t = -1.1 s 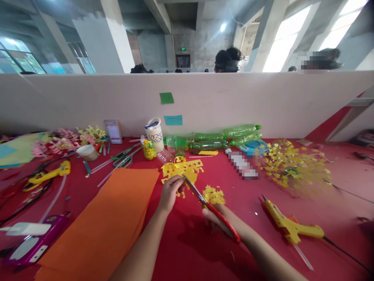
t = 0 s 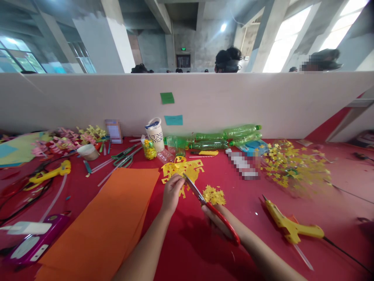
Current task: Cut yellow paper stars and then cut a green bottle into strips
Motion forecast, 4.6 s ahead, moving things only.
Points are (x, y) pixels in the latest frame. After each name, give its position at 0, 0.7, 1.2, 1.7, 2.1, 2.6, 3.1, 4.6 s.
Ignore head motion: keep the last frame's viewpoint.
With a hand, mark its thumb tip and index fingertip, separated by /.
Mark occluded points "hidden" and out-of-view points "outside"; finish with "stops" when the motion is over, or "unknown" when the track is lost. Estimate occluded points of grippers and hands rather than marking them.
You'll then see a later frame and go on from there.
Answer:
red-handled scissors: (209, 206) (215, 199) (218, 196) (213, 202) (218, 196) (210, 207) stops
yellow paper piece with star cutouts: (184, 183) (189, 184) (194, 204) stops
small yellow paper star: hidden hidden (188, 187) (202, 206) (206, 202) (182, 180) stops
left hand: (183, 178)/(184, 185) (181, 181)/(178, 189) (188, 191)/(188, 199) (202, 212)/(199, 219) (205, 204)/(206, 208) (183, 181)/(182, 186) (179, 180)/(181, 183) (179, 181)/(179, 185)
right hand: (202, 205)/(211, 225) (207, 197)/(212, 216) (209, 195)/(213, 210) (206, 211)/(208, 213) (207, 203)/(210, 207) (202, 212)/(214, 221) (203, 212)/(210, 226) (202, 212)/(211, 228)

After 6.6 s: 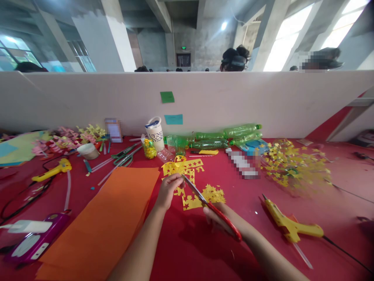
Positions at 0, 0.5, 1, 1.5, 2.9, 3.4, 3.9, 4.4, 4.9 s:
red-handled scissors: (210, 206) (210, 206) (210, 206) (218, 196) (218, 187) (222, 192) (225, 188) (218, 194) (212, 205)
yellow paper piece with star cutouts: (193, 203) (193, 203) (193, 203) (193, 203) (204, 201) (204, 193) (203, 192) (194, 184) (179, 172)
small yellow paper star: (183, 178) (185, 177) (184, 178) (197, 189) hidden hidden hidden hidden hidden
left hand: (182, 178)/(184, 184) (183, 177)/(184, 185) (183, 178)/(184, 184) (196, 189)/(197, 196) (198, 201)/(196, 200) (202, 197)/(200, 186) (192, 182)/(200, 188) (193, 182)/(191, 186) (179, 173)/(177, 175)
right hand: (202, 207)/(211, 224) (202, 206)/(211, 225) (201, 206)/(212, 224) (206, 201)/(212, 207) (219, 195)/(224, 198) (211, 195)/(218, 203) (215, 196)/(219, 202) (209, 199)/(217, 206) (205, 210)/(221, 213)

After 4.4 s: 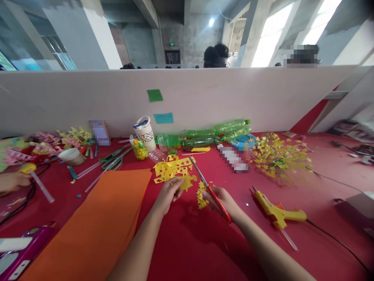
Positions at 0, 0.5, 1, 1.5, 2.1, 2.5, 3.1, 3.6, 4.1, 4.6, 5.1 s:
red-handled scissors: (210, 190) (205, 201) stops
yellow paper piece with star cutouts: (185, 183) (169, 172) (169, 174) (168, 176) (169, 177) (169, 176) (169, 177) (167, 180) (169, 182) (171, 181) (176, 183)
left hand: (184, 180)/(183, 185) (171, 173)/(169, 175) (174, 176)/(173, 179) (172, 176)/(172, 179) (172, 176)/(170, 178) (173, 176)/(169, 179) (174, 178)/(173, 180) (174, 180)/(171, 182) (172, 179)/(167, 176) (172, 176)/(174, 181) (177, 178)/(178, 181)
right hand: (201, 196)/(209, 202) (197, 207)/(213, 209) (197, 208)/(210, 214) (197, 207)/(207, 216) (196, 205)/(208, 216) (195, 204)/(207, 217) (194, 203)/(206, 219) (195, 208)/(209, 218) (195, 210)/(210, 219) (195, 208)/(209, 216) (195, 203)/(204, 219)

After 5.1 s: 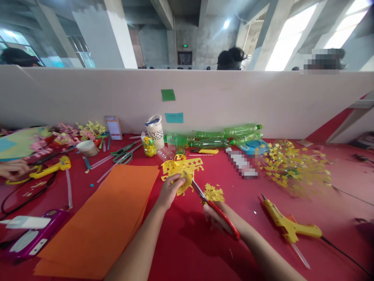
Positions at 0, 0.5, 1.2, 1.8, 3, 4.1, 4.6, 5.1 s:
yellow paper piece with star cutouts: (185, 182) (185, 182) (183, 180) (184, 175) (173, 168) stops
left hand: (185, 178)/(185, 180) (186, 178)/(187, 184) (183, 178)/(182, 178) (197, 190)/(201, 205) (181, 174)/(180, 178) (183, 176)/(182, 180) stops
right hand: (203, 205)/(210, 221) (203, 202)/(209, 223) (201, 203)/(212, 220) (207, 197)/(211, 214) (199, 211)/(212, 218) (200, 208)/(209, 220) (199, 208)/(210, 220) (200, 207)/(211, 222)

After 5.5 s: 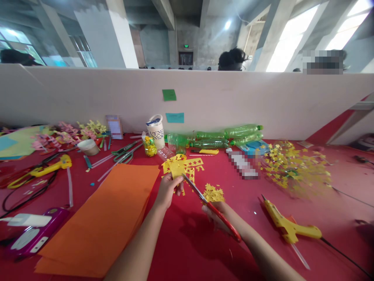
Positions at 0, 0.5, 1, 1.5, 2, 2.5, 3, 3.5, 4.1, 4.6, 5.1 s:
red-handled scissors: (210, 206) (209, 205) (210, 205) (209, 205) (210, 205) (210, 205) (210, 206) (216, 197) (210, 205) stops
yellow paper piece with star cutouts: (175, 168) (174, 169) (174, 170) (174, 170) (177, 166) (177, 166) (180, 168) (190, 161) (185, 165) stops
right hand: (200, 207)/(212, 221) (200, 207)/(210, 221) (201, 204)/(209, 221) (200, 204)/(210, 222) (200, 204)/(210, 221) (199, 206)/(211, 218) (201, 208)/(211, 221) (207, 195)/(212, 214) (199, 207)/(211, 219) stops

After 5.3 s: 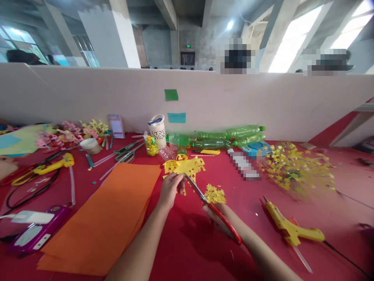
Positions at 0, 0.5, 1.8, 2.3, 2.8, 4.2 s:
yellow paper piece with star cutouts: (188, 166) (187, 168) (183, 167) (184, 167) (188, 168) (186, 174)
left hand: (183, 174)/(183, 181) (183, 175)/(183, 182) (189, 178)/(189, 187) (186, 177)/(187, 185) (183, 173)/(184, 180) (182, 176)/(181, 183)

